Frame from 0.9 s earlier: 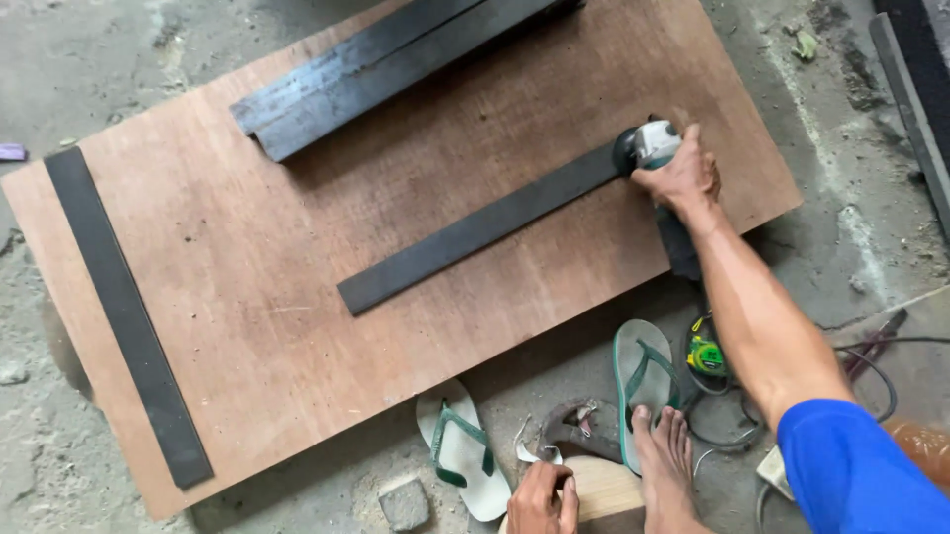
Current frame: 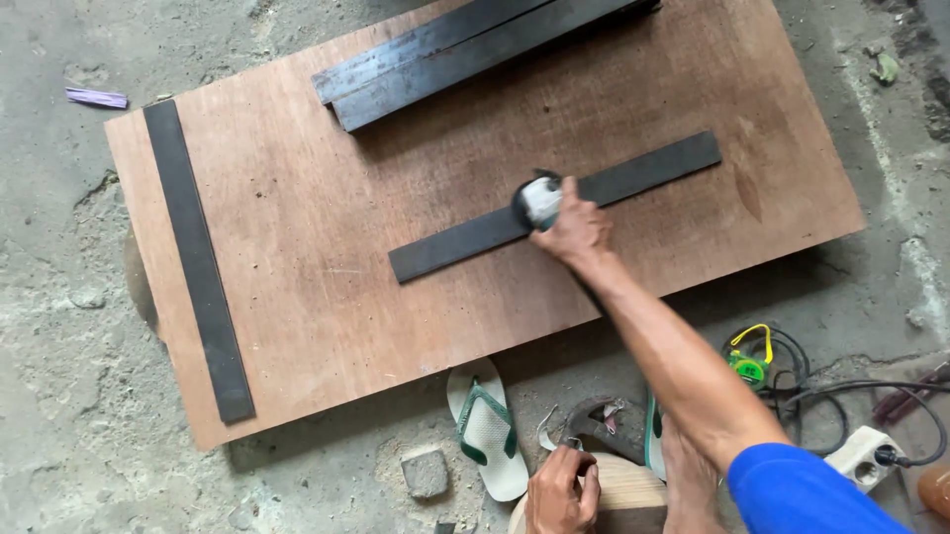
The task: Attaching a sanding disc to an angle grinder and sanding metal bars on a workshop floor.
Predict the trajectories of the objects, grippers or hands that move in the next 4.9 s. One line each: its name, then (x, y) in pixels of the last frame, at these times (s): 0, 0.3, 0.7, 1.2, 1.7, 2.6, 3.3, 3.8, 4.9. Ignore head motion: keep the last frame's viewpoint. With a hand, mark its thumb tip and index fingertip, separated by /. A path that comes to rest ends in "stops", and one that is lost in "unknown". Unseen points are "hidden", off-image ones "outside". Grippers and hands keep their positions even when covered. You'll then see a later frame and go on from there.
angle grinder with sanding disc: (549, 220) (439, 262) (489, 240) (647, 176) (729, 169) (658, 183) (724, 161) (664, 183) (618, 192)
right hand: (545, 227)/(570, 190) (438, 275)/(453, 226) (487, 250)/(506, 209) (628, 189)/(665, 157) (702, 177)/(755, 148) (637, 197)/(678, 169) (701, 172)/(751, 132) (645, 198)/(688, 162) (602, 209)/(640, 172)

